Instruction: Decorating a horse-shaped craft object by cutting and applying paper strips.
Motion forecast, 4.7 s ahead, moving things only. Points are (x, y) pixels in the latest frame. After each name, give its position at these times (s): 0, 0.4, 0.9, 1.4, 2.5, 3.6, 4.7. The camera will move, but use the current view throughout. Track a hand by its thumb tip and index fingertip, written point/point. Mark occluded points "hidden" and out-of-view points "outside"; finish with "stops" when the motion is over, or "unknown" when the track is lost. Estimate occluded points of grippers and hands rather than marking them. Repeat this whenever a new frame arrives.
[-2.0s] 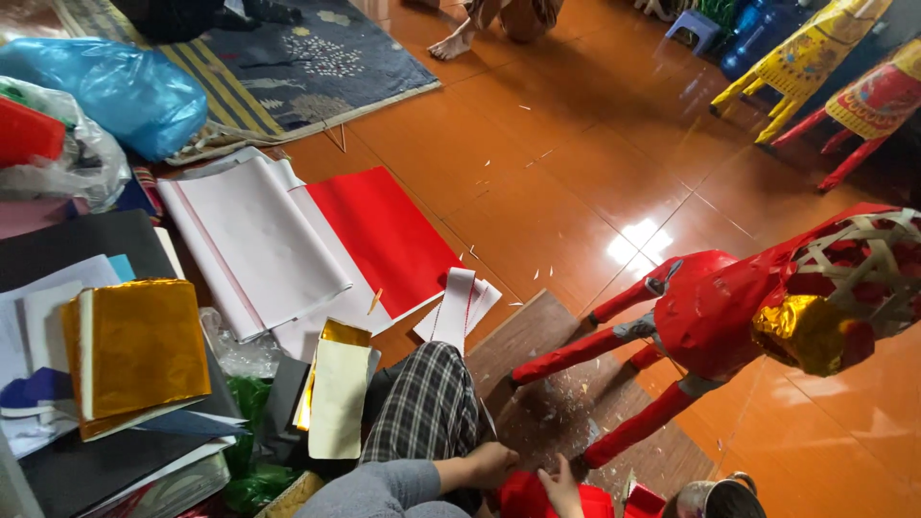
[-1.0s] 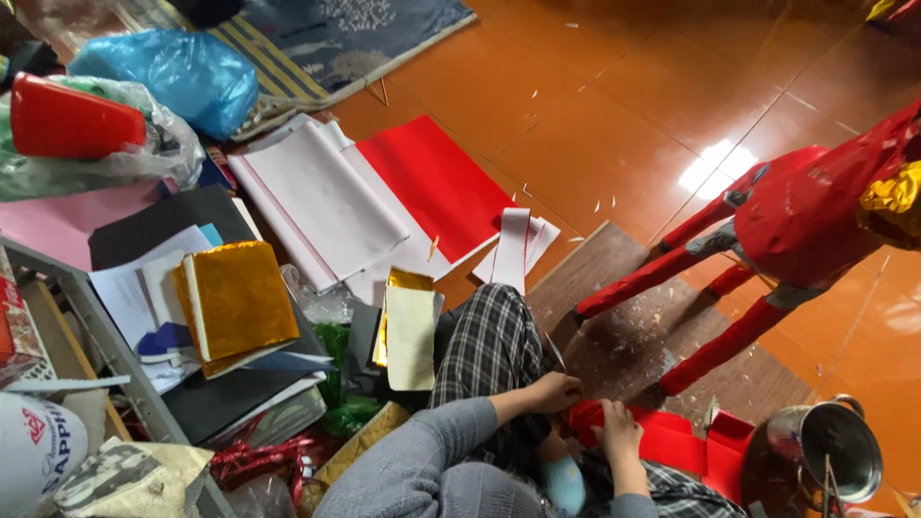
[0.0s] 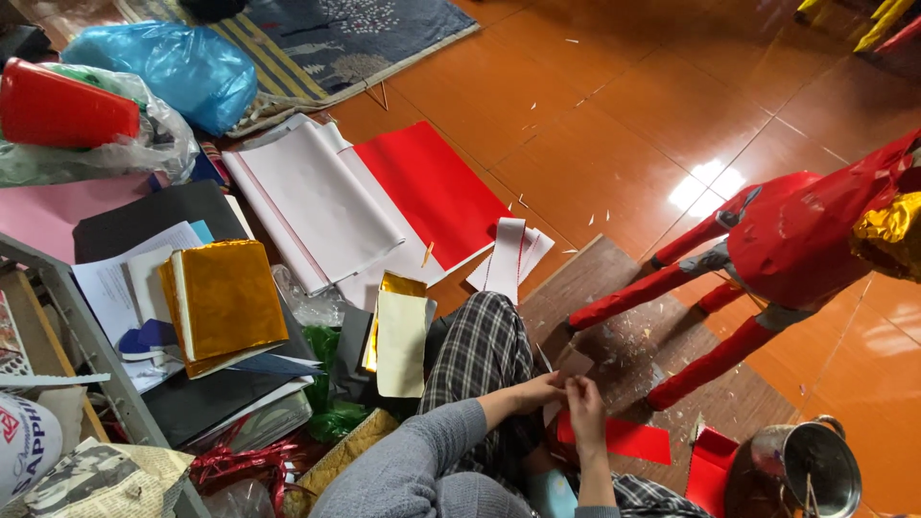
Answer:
white-backed red paper strip: (567, 383) (569, 433) (610, 452) (602, 440) (574, 380) stops
white-backed paper strip with serrated edge: (563, 396) (559, 445) (617, 456) (623, 448) stops
wooden glue stick: hidden hidden hidden (823, 502) (777, 434) (729, 479) (777, 467)
left hand: (575, 396)/(584, 385) (592, 403)/(589, 416) (564, 440)/(581, 425) (570, 420)/(575, 415) (546, 378)/(548, 369) (560, 387)/(565, 377) (562, 386)/(564, 374)
right hand: (572, 380)/(573, 378) (608, 388)/(591, 411) (672, 437)/(664, 434) (737, 479)/(741, 483) (798, 447)/(784, 426) (731, 472)/(713, 457) (746, 479)/(745, 470)

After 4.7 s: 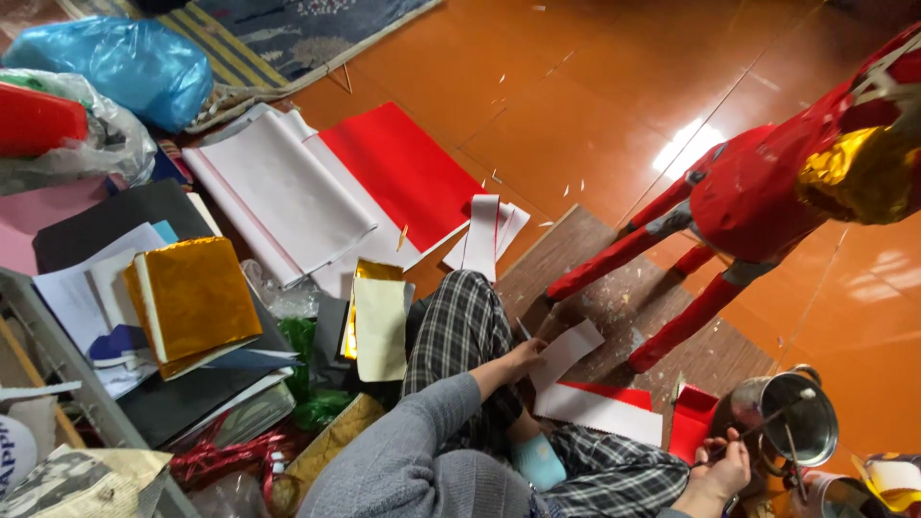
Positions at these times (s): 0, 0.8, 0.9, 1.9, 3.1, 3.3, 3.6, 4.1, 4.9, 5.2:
wooden glue stick: (763, 423) (757, 416) (758, 416) (750, 420) (615, 417) (608, 414) (604, 368) (586, 399) (617, 411) (614, 350)
thin pale bamboo sliver: (524, 329) (522, 327) (523, 328) (524, 328) (524, 349) (524, 351) (521, 352) (525, 349) (532, 346) (532, 348)
left hand: (547, 361)/(549, 348) (545, 360)/(547, 346) (547, 359)/(548, 346) (558, 364)/(558, 348) (559, 389)/(554, 379) (553, 389)/(552, 380) (551, 384)/(545, 380) (554, 386)/(552, 387) (560, 374)/(554, 374) (555, 377)/(554, 377)
right hand: (733, 437)/(731, 429) (725, 436)/(735, 437) (727, 437)/(736, 437) (732, 427)/(728, 423) (610, 444)/(613, 430) (602, 435)/(609, 419) (605, 406)/(604, 390) (591, 450)/(584, 438) (608, 450)/(608, 437) (596, 384)/(591, 384)

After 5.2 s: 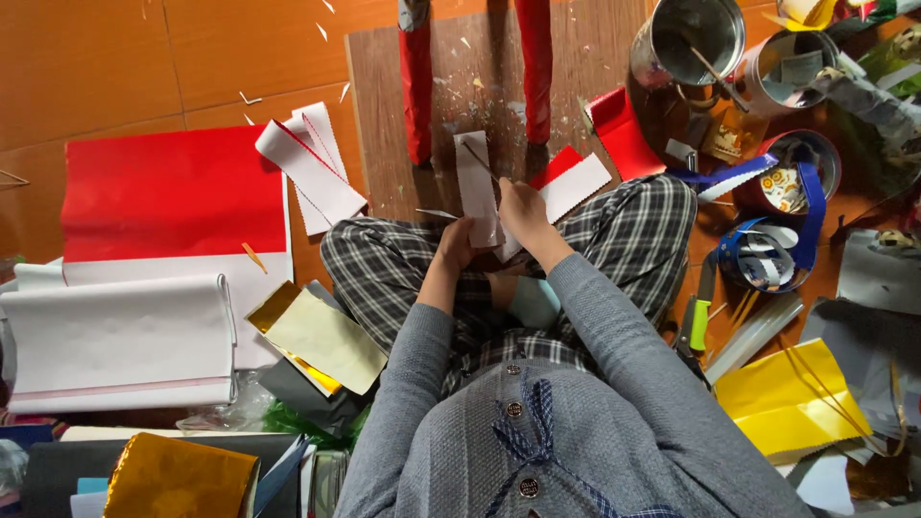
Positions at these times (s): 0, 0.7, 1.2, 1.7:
white-backed red paper strip: (476, 187) (472, 188) (456, 173) (464, 186)
wooden glue stick: (484, 164) (521, 141) (677, 111) (689, 94)
left hand: (476, 216)/(477, 212) (453, 201)/(467, 192) (432, 175)/(445, 169) (448, 189)/(453, 177)
right hand: (501, 202)/(500, 202) (541, 175)/(535, 154) (675, 145)/(682, 123) (572, 148)/(563, 115)

